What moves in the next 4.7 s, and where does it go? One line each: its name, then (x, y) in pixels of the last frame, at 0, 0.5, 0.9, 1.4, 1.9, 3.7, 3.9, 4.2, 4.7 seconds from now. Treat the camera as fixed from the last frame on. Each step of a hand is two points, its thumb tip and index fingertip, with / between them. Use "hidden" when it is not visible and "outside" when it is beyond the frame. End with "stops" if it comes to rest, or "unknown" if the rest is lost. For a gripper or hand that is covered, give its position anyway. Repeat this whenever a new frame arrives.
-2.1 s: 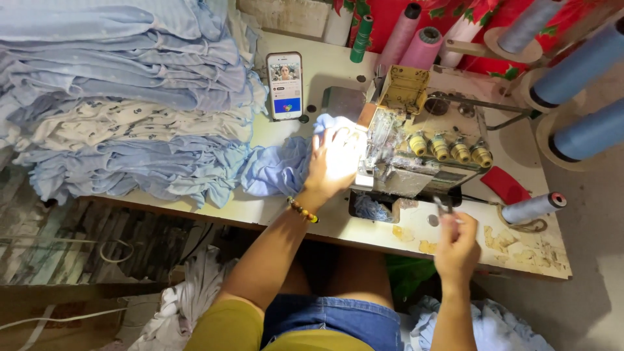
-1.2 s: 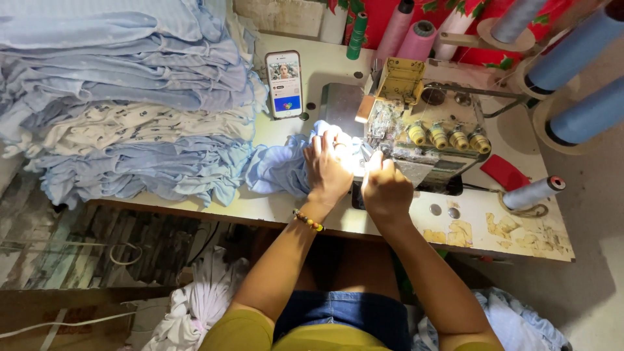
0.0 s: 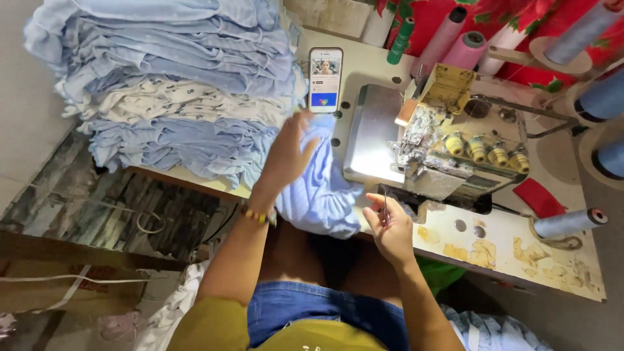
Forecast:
pink-handled thread snips: (386, 212) (368, 217) (369, 202) (376, 162) (378, 135) hidden hidden (379, 225) (523, 250)
light blue striped garment: (315, 185) (316, 174) (321, 194) (258, 189) (199, 196) hidden outside outside outside
left hand: (317, 138)/(311, 116) (330, 187)/(318, 184) (316, 186)/(319, 181) (216, 135)/(226, 110) (167, 146)/(155, 131) unknown
right hand: (365, 209)/(367, 194) (351, 211)/(352, 200) (347, 202)/(345, 192) (354, 154)/(351, 153) (352, 145)/(351, 139) unknown

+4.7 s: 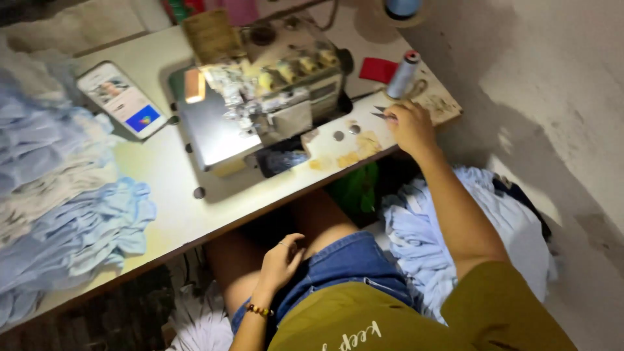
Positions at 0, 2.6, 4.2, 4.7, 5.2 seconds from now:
light blue striped garment: hidden (469, 202) (92, 209) (170, 213) (184, 190)
left hand: (301, 251)/(301, 238) (294, 243)/(289, 240) outside (176, 196)/(180, 202) (123, 118)/(125, 117)
right hand: (392, 123)/(387, 115) (482, 183)/(478, 179) (355, 289)/(335, 272) (190, 188)/(200, 191) (284, 212)/(282, 216)

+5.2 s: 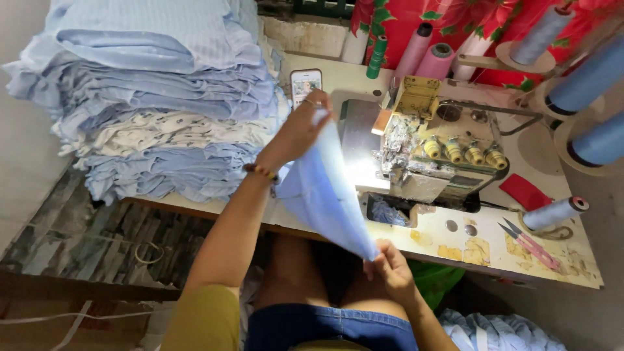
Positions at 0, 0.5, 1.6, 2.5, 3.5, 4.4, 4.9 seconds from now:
light blue striped garment: (324, 185) (341, 201) (341, 182) (338, 198) (339, 173) (343, 174) (345, 169)
left hand: (330, 113)/(331, 113) (372, 151)/(370, 148) (312, 189)/(315, 169) (306, 226)/(317, 170) (292, 185)/(297, 170) (296, 189)/(302, 177) (301, 187)/(301, 172)
right hand: (380, 258)/(373, 259) (374, 198)/(366, 187) (375, 203)/(371, 189) (365, 209)/(362, 192) (368, 199)/(364, 193) (381, 196)/(375, 186) (382, 197)/(377, 187)

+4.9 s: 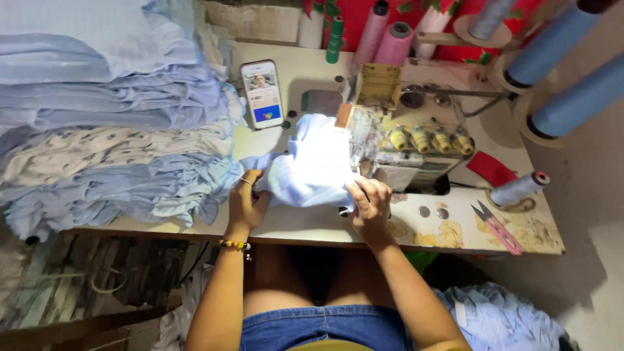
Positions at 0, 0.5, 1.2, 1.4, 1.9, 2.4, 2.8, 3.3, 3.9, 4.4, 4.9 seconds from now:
pink-handled thread snips: (497, 228) (501, 224) (477, 203) (477, 203) (478, 204) stops
light blue striped garment: (312, 166) (313, 166) (315, 162) (315, 162) (315, 162) (315, 162) (317, 162) (317, 191) (315, 182) (312, 176) (313, 171)
left hand: (266, 192)/(265, 176) (267, 192)/(268, 175) (285, 96)/(247, 93) (284, 90)/(240, 83) (281, 89)/(245, 85) (290, 127)/(287, 115) (317, 178)/(313, 175) (274, 214)/(287, 158) (279, 198)/(268, 174) (277, 190)/(262, 178) (282, 192)/(262, 180)
right hand: (352, 194)/(346, 184) (495, 228)/(507, 222) (477, 209)/(481, 203) (476, 207)/(479, 204) (476, 208)/(479, 203) (477, 210)/(489, 203) (369, 195)/(377, 176) (347, 206)/(340, 202) (346, 204)/(343, 197) (346, 205)/(342, 192) (349, 201)/(344, 189)

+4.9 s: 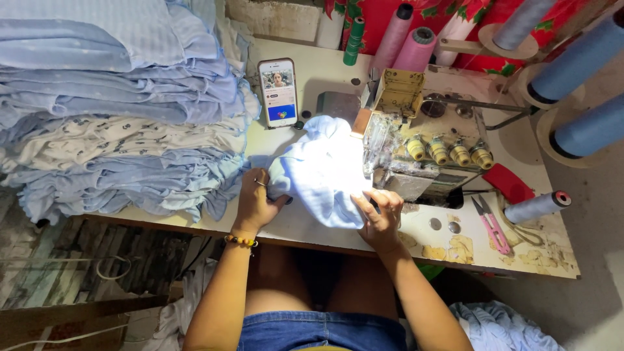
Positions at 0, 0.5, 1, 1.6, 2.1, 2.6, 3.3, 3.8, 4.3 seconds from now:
light blue striped garment: (322, 174) (319, 169) (329, 164) (317, 181) (312, 173) (313, 168) (309, 168) (296, 168) (290, 169)
left hand: (289, 193)/(270, 179) (286, 194)/(269, 171) (314, 164)/(314, 156) (343, 254)/(335, 255) (349, 229)/(349, 226) (342, 201)/(341, 184) (365, 199)/(357, 190) (356, 166)/(356, 153) (339, 167)/(331, 132)
right hand: (357, 207)/(353, 195) (361, 206)/(354, 196) (364, 201)/(358, 197) (365, 197)/(361, 190) (369, 204)/(357, 196) (361, 205)/(355, 198) (368, 200)/(363, 200) (375, 197)/(380, 192) (488, 224)/(493, 219)

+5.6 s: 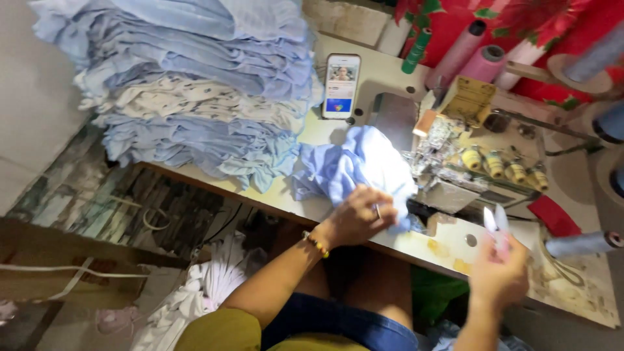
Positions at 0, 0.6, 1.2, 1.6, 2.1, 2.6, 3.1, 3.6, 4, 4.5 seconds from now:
pink-handled thread snips: (499, 234) (531, 263) stops
light blue striped garment: (356, 174) (357, 180) (327, 170) (328, 175) (324, 181) (327, 188) (333, 188) (345, 188) (361, 195) (337, 182)
left hand: (396, 220)/(392, 214) (321, 164)/(307, 169) (353, 205)/(347, 196) (341, 221)/(334, 222) (312, 206)/(316, 201) (320, 197)/(322, 194) (313, 184)/(320, 187) (369, 206)/(361, 177) (396, 184)/(386, 160) (400, 171)/(408, 163)
right hand: (490, 234)/(505, 237) (449, 225)/(453, 221) (346, 214)/(350, 208) (357, 212)/(354, 210) (338, 218)/(346, 214) (340, 213)/(346, 212) (348, 211)/(355, 208) (356, 213)/(363, 211) (391, 195)/(387, 203) (412, 190)/(419, 191)

